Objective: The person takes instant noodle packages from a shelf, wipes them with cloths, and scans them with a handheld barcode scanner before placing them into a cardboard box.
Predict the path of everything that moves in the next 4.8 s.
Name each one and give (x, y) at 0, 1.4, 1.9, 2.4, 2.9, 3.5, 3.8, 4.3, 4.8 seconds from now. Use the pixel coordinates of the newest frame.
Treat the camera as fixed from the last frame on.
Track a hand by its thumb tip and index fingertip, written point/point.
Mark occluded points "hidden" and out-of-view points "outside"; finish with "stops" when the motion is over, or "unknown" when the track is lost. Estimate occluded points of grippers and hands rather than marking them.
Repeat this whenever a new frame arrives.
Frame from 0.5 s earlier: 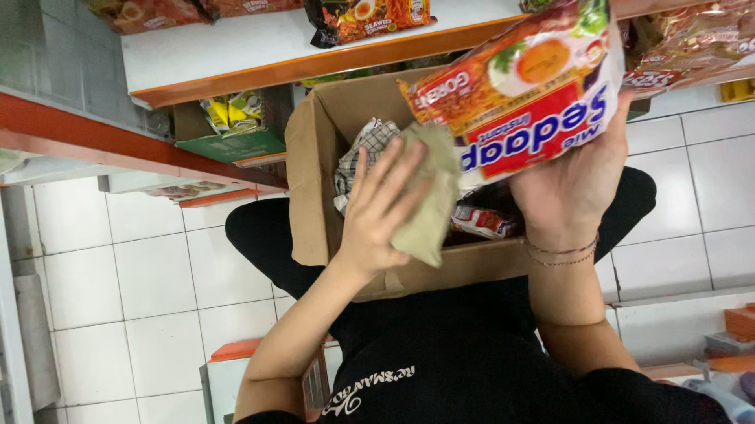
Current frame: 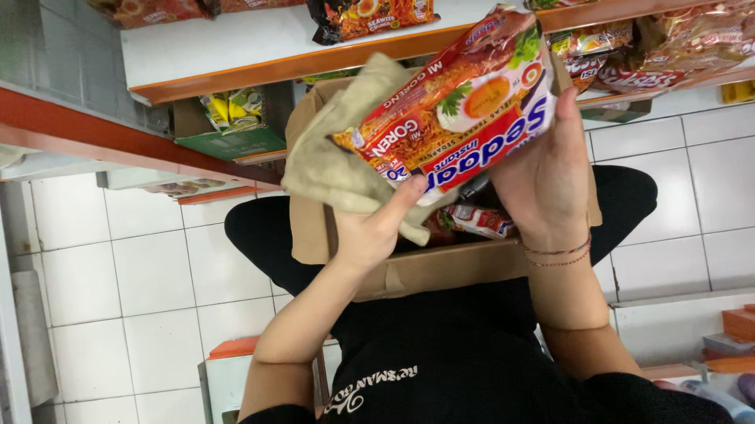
red and white Mie Sedaap noodle packet: (454, 108) (493, 87) (601, 123) (580, 133) (550, 133) (483, 135) (484, 127) (504, 111) (525, 130)
olive green cloth: (348, 147) (483, 168) (448, 139) (456, 149) (456, 149) hidden hidden hidden hidden
black and white checkered cloth: (366, 166) (366, 166) (366, 166) (377, 171) (402, 125) (506, 176) (511, 180) (509, 175) (398, 164)
left hand: (423, 185)/(403, 147) (498, 222)/(514, 173) (451, 130)/(460, 114) (408, 201)/(393, 153) (370, 149)/(378, 83) (487, 200)/(500, 168) (486, 248)/(484, 193) (498, 230)/(507, 199) (397, 198)/(394, 137)
right hand: (576, 88)/(511, 53) (578, 113)/(519, 80) (688, 114)/(653, 93) (654, 130)/(629, 109) (600, 136)/(586, 109) (523, 160)/(489, 123) (548, 141)/(508, 106) (583, 113)/(529, 78) (656, 143)/(581, 93)

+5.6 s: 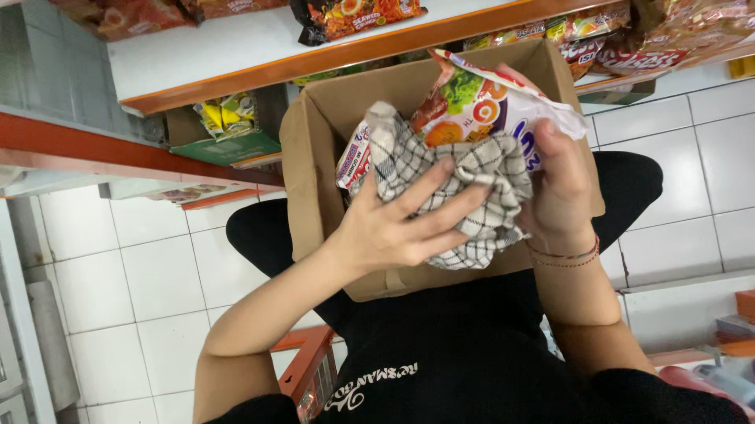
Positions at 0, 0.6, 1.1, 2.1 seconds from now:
red and white Mie Sedaap noodle packet: (490, 118) (461, 148) (509, 103) (533, 118)
black and white checkered cloth: (454, 188) (418, 113) (404, 188) (387, 177)
left hand: (469, 228)/(465, 215) (452, 154)/(423, 133) (406, 208)/(404, 204) (476, 106)/(465, 60)
right hand: (544, 123)/(502, 76) (514, 134)/(469, 104) (610, 74)/(555, 48) (619, 133)/(601, 136)

